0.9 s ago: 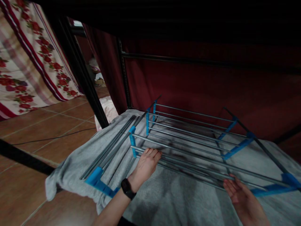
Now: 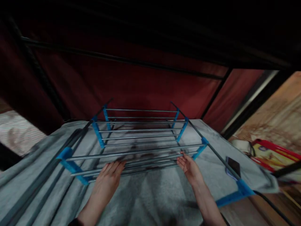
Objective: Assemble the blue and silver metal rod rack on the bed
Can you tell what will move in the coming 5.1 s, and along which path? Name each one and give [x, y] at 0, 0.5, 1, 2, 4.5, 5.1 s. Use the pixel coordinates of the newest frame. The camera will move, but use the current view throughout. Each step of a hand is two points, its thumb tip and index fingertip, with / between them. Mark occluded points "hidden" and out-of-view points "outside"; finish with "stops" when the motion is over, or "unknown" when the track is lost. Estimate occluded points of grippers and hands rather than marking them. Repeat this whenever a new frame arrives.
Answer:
blue and silver metal rod rack: [141, 141] [141, 141] [144, 141] [143, 140] [145, 147] [145, 146]
silver metal rod: [139, 163] [146, 162] [148, 158] [142, 167] hidden [140, 170]
left hand: [117, 170]/[125, 163] [116, 170]/[124, 161] [114, 167]/[125, 159] [122, 173]/[127, 169] [60, 178]/[72, 169] [60, 166]/[78, 165]
right hand: [183, 155]/[182, 154] [193, 158]/[193, 156] [198, 157]/[197, 148] [194, 156]/[195, 151] unknown

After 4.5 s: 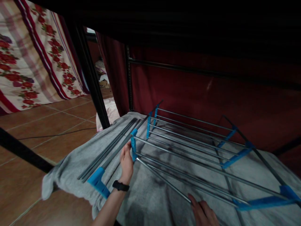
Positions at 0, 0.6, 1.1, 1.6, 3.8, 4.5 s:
blue and silver metal rod rack: [183, 153] [183, 152] [183, 151] [182, 150] [183, 146] [182, 146]
silver metal rod: hidden [175, 172] [176, 170] [178, 167] [178, 165] [184, 167]
left hand: [127, 145]/[132, 143] [128, 138]/[135, 142] [129, 138]/[136, 145] [130, 137]/[134, 144] [234, 195]/[240, 196] [237, 194]/[243, 193]

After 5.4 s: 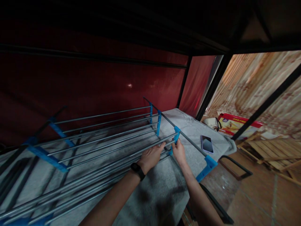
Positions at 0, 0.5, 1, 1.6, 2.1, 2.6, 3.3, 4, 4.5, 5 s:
silver metal rod: [119, 168] [118, 168] [117, 168] [117, 168] [113, 172] stops
left hand: [157, 152]/[165, 145] [157, 152]/[165, 146] [159, 152]/[164, 147] [158, 152]/[163, 147] [156, 162]/[165, 155] [145, 164]/[151, 159] [146, 163]/[151, 160] [147, 163]/[151, 160] [146, 178]/[155, 169] [141, 173]/[145, 169]
right hand: [172, 143]/[171, 141] [172, 143]/[171, 142] [171, 144]/[170, 142] [172, 145]/[170, 142] [172, 153]/[170, 144] [168, 153]/[168, 149] [170, 151]/[169, 149] [170, 152]/[168, 151] [171, 158]/[169, 152] [172, 160]/[169, 156]

